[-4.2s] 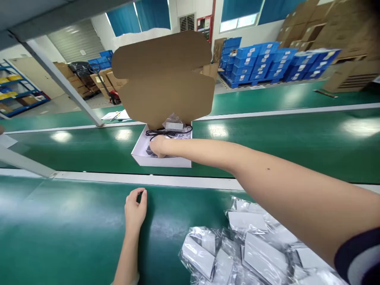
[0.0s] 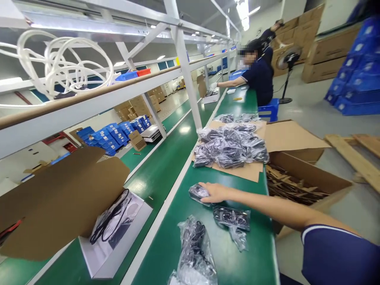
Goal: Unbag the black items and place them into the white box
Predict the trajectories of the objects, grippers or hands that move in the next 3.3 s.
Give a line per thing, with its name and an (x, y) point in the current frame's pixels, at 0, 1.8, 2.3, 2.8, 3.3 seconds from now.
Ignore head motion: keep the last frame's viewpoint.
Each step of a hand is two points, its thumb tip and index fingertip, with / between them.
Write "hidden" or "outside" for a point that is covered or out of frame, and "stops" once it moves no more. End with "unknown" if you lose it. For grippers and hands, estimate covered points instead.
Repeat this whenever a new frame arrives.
black power adapter in clear bag: (199, 192) hidden outside outside outside

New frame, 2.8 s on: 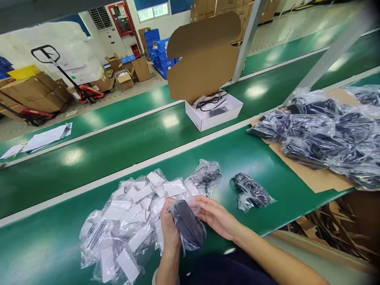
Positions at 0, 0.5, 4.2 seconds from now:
black power adapter in clear bag: (187, 224) (195, 210) hidden
right hand: (198, 206)/(191, 202) (196, 217)/(191, 196) unknown

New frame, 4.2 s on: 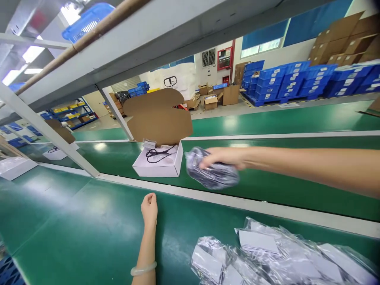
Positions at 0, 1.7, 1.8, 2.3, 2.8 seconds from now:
black power adapter in clear bag: hidden (192, 169) (192, 170) (206, 170) (220, 171)
small white part in clear bag: (149, 145) (149, 145) (149, 145) (149, 145) (197, 143)
left hand: (155, 194)/(155, 194) (161, 196)/(160, 196) stops

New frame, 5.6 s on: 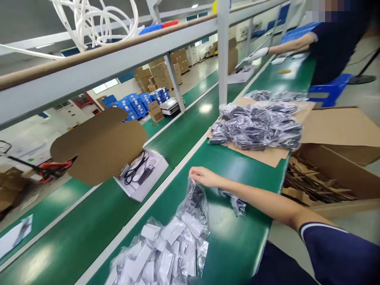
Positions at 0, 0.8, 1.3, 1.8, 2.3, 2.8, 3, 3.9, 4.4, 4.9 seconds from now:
black power adapter in clear bag: (197, 199) (180, 250) (198, 242) (200, 236) (189, 245) (176, 255) (182, 254) (192, 240) (185, 236) (186, 247)
right hand: (189, 177)/(190, 181) (211, 239)/(215, 249) (208, 264)/(194, 242) (208, 243)/(199, 232) (205, 252)/(183, 224) (202, 284)/(182, 244) (195, 273)/(197, 272) (204, 249)/(190, 228) (197, 245)/(187, 215) (197, 270)/(178, 223)

